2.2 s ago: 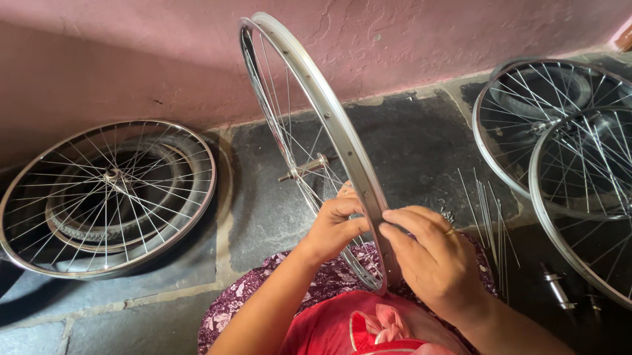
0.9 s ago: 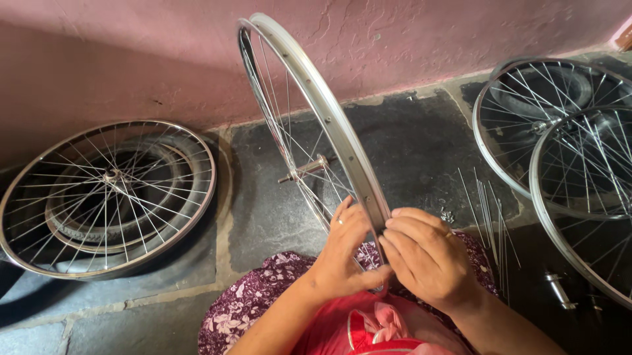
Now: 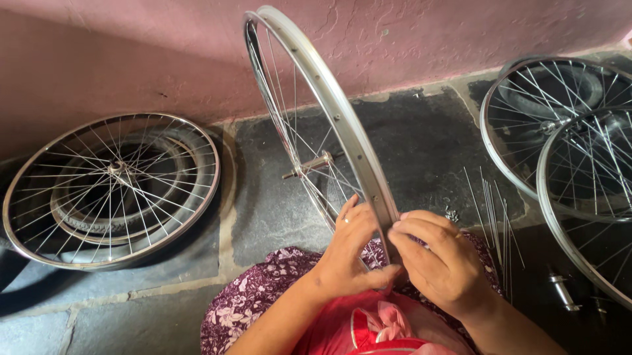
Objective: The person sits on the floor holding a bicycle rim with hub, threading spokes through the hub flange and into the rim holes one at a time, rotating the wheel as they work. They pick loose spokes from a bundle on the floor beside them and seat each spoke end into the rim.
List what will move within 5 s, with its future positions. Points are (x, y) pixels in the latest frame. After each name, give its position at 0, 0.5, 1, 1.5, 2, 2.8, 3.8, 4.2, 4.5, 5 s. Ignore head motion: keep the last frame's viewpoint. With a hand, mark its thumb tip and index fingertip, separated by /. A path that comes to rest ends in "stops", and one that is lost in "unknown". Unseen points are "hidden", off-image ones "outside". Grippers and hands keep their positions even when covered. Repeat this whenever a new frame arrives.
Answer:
partly laced silver bicycle wheel: (318, 156) (318, 154) (313, 157) (311, 157) (316, 156) (318, 154) (277, 155) (270, 156) (279, 162) (288, 166)
left hand: (394, 269)/(392, 221) (395, 273)/(391, 220) (376, 232)/(377, 221) (379, 223)/(386, 225) (380, 225)/(386, 222) (374, 224)/(380, 217) (278, 219)/(232, 175) (264, 218)/(222, 179) (270, 263)/(242, 214) (265, 296)/(244, 254)
right hand: (400, 241)/(394, 229) (395, 241)/(393, 231) (396, 243)/(391, 232) (392, 238)/(386, 228) (402, 241)/(407, 227) (379, 269)/(410, 224) (279, 309)/(265, 260) (307, 311)/(291, 291) (329, 283)/(316, 271) (478, 225)/(483, 221)

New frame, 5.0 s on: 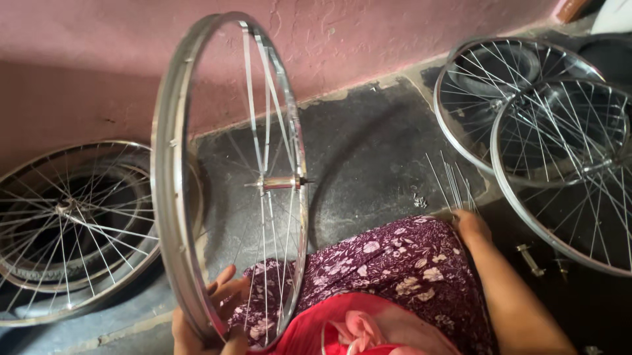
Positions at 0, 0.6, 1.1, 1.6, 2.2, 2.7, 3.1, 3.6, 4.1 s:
partly laced silver bicycle wheel: (242, 181) (248, 175) (246, 180) (231, 184) (227, 182) (224, 186) (226, 184) (241, 181) (255, 176)
thin metal spoke: hidden (441, 192) (416, 113) (358, 145) (347, 154) (344, 154) (342, 155) (309, 165) (265, 179)
left hand: (235, 321)/(205, 282) (205, 288)/(180, 241) (203, 272)/(166, 234) (173, 292)/(132, 251) (161, 290)/(120, 254) (156, 299)/(115, 260) (163, 299)/(124, 261) (189, 301)/(149, 258) (244, 286)/(189, 248)
right hand: (445, 208)/(450, 203) (439, 217)/(448, 218) (424, 137)/(427, 129) (420, 133)/(411, 136) (400, 135)/(392, 139) (398, 137)/(388, 141) (397, 138)/(388, 141) (361, 148)/(351, 151) (308, 187)/(311, 160)

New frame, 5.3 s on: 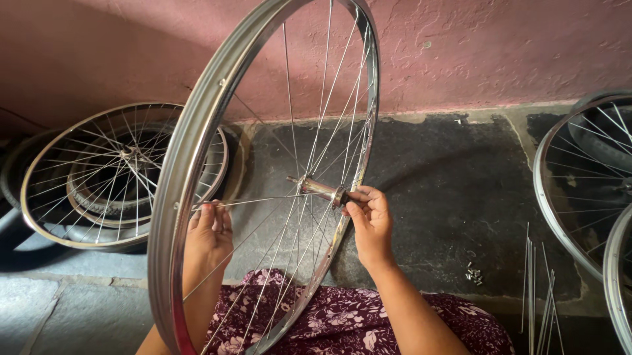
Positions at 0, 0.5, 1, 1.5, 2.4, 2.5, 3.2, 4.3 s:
partly laced silver bicycle wheel: (276, 179) (275, 182) (283, 183) (289, 181) (258, 190) (258, 191) (262, 188) (298, 177)
thin metal spoke: (252, 200) (252, 200) (233, 204) (239, 204) (227, 221) (227, 222) (229, 212) (268, 185)
left hand: (206, 206)/(210, 206) (195, 205)/(196, 206) (188, 211)/(160, 205) (238, 203)/(175, 202) (184, 232)/(187, 244) (181, 234)/(185, 244) outside/(193, 343) (206, 239)/(221, 191)
right hand: (350, 205)/(357, 190) (349, 205)/(351, 200) (345, 207)/(345, 200) (346, 207)/(347, 201) (339, 211)/(339, 206) (338, 212)/(338, 207) (341, 213)/(343, 202) (464, 246)/(468, 242)

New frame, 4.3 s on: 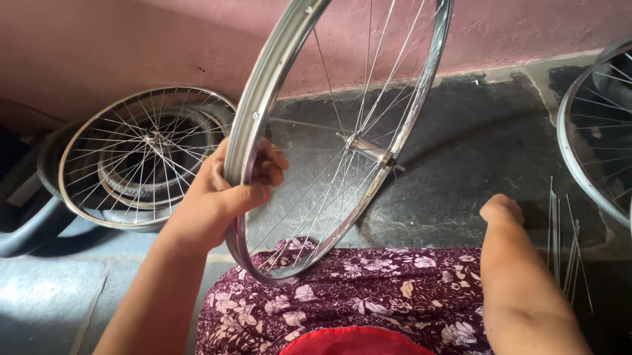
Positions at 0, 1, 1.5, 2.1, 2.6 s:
partly laced silver bicycle wheel: (341, 133) (325, 164) (342, 164) (333, 163) (329, 168)
small metal spoke nipple: hidden hidden (369, 311) (381, 279) (393, 242)
left hand: (261, 195)/(269, 152) (346, 299)/(358, 219) (383, 228)/(383, 217) (368, 229)/(377, 224) (369, 219)/(378, 217)
right hand: (486, 204)/(491, 200) (337, 318)/(339, 309) (375, 321)/(374, 312) (373, 328)/(374, 322) (402, 249)/(401, 236)

